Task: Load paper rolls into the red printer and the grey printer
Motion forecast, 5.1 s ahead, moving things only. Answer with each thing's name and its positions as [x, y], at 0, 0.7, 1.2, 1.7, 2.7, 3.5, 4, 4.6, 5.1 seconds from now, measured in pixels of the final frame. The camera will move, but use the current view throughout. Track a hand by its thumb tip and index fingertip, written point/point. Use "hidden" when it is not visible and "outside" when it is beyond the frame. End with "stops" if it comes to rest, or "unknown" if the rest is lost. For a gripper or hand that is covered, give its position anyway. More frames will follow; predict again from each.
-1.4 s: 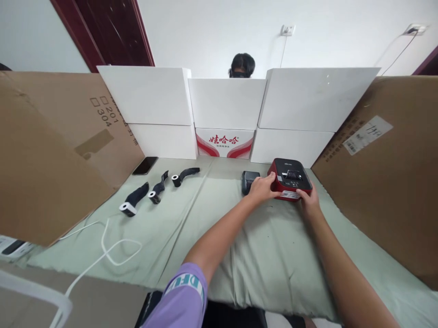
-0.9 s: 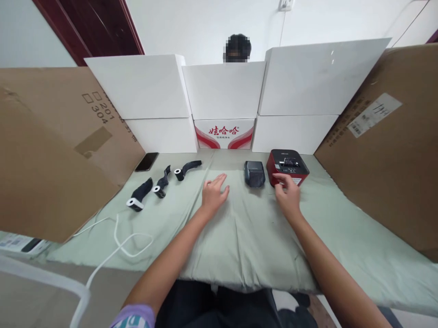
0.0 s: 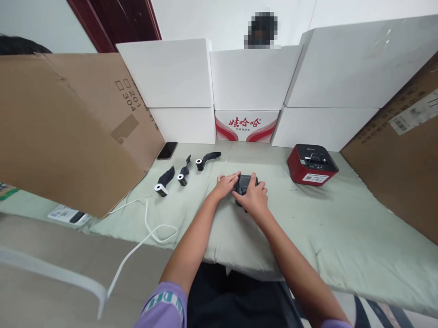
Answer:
paper roll with black tail: hidden hidden hidden hidden hidden [246, 183] [244, 166] [199, 165] [198, 169]
left hand: [237, 178]/[241, 174] [234, 186]/[241, 174] [234, 186]/[242, 175] [235, 186]/[243, 174] [234, 185]/[242, 172] [234, 183]/[236, 168] [236, 180]/[237, 168] stops
right hand: [234, 192]/[255, 174] [258, 176]/[257, 170] [260, 176]/[257, 173] [261, 177]/[256, 174] [269, 179]/[261, 179] [249, 185]/[247, 182] [242, 167]/[246, 162] [197, 164]/[195, 160] [184, 176]/[176, 177]

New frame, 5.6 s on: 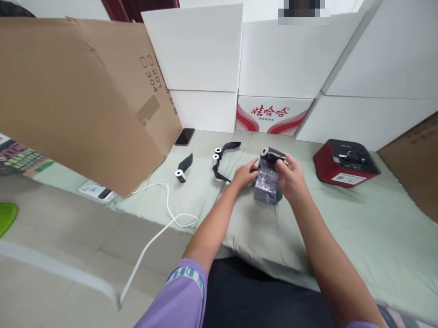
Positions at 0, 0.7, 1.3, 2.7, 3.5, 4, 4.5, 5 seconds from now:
red printer with dark lid: [346, 163] [346, 163] [346, 163] [346, 163] [346, 163] [347, 163] [371, 180] [280, 181]
small grey printer: [269, 185] [268, 181] [269, 185] [269, 183] [298, 157] stops
paper roll with black tail: [272, 157] [268, 174] [270, 177] hidden hidden hidden hidden hidden
left hand: [257, 173]/[258, 160] [256, 174]/[259, 159] [263, 172]/[265, 168] [264, 172]/[265, 164] [264, 173]/[266, 165] [263, 173]/[264, 166] [266, 171]/[266, 165] [256, 164]/[264, 163]
right hand: [275, 159]/[273, 155] [273, 177]/[273, 172] [275, 175]/[271, 169] [259, 191]/[282, 179] [289, 164]/[314, 157] [324, 166]/[382, 161] [339, 181]/[405, 178] [256, 191]/[283, 181]

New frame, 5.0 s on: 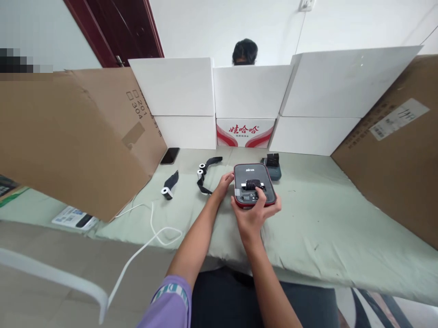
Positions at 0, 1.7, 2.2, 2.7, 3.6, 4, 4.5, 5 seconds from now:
left hand: [233, 174]/[242, 173] [237, 196]/[233, 168] [237, 196]/[233, 167] [237, 196]/[235, 167] [236, 188]/[236, 168] [234, 178]/[234, 171] [237, 179]/[239, 177] [240, 190]/[244, 193]

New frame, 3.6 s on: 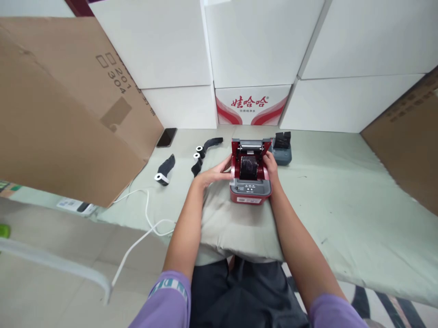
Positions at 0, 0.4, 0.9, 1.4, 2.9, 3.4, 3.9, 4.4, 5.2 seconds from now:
thin black paper roll: [249, 167] [249, 167] [249, 167] [249, 177] [233, 158] [203, 162] [184, 165] [184, 169] [184, 169]
left hand: [235, 176]/[237, 151] [234, 163]/[235, 154] [236, 164]/[240, 162] [241, 177]/[245, 181] [235, 161]/[227, 163] unknown

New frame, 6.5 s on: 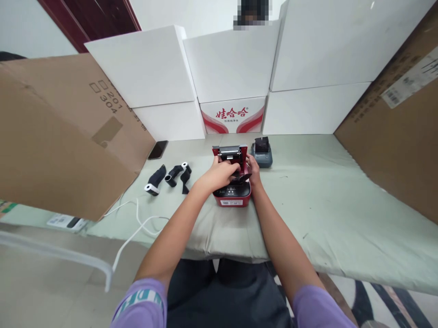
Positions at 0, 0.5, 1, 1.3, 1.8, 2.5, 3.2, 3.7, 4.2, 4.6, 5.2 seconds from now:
red printer with dark lid: [232, 180] [233, 178] [233, 182] [233, 181] [232, 181] [234, 185] [307, 152] [297, 156] stops
small grey printer: [262, 153] [262, 153] [262, 153] [262, 153] [262, 153] [262, 153] [262, 153] [262, 153] [260, 152] [234, 172] [236, 173]
paper roll with black tail: [234, 173] [230, 184] [232, 184] hidden hidden hidden hidden hidden hidden hidden hidden
left hand: [230, 176]/[240, 174] [234, 187]/[237, 183] [229, 193]/[235, 189] [227, 183]/[231, 181] [220, 175]/[218, 162] [233, 208]/[217, 176] [308, 170]/[287, 141] [281, 172]/[279, 155] [232, 169]/[234, 170] [222, 162]/[226, 162] [227, 171]/[229, 162]
right hand: [250, 156]/[243, 154] [252, 155]/[245, 150] [253, 156]/[245, 159] [245, 162]/[245, 165] [243, 168]/[244, 154] [238, 198]/[252, 172] [304, 165]/[324, 141] [302, 162]/[319, 145] [250, 162]/[271, 149] [226, 182]/[245, 162] [226, 180]/[248, 162]

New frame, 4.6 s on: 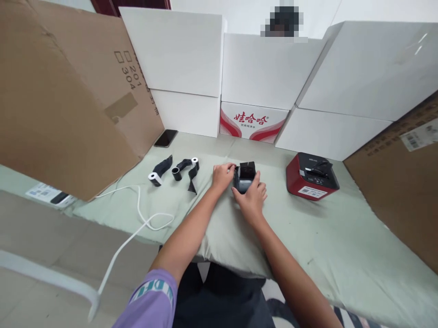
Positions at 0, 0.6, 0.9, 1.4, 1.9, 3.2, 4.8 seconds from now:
paper roll with black tail: hidden hidden hidden hidden [248, 172] [247, 170] [208, 165]
left hand: [234, 166]/[237, 166] [236, 176]/[240, 168] stops
right hand: [235, 187]/[259, 171] [235, 186]/[261, 172] [242, 184]/[260, 171] [254, 178]/[258, 175] [261, 173]/[254, 170] [244, 175]/[247, 172] [209, 159]/[203, 149]

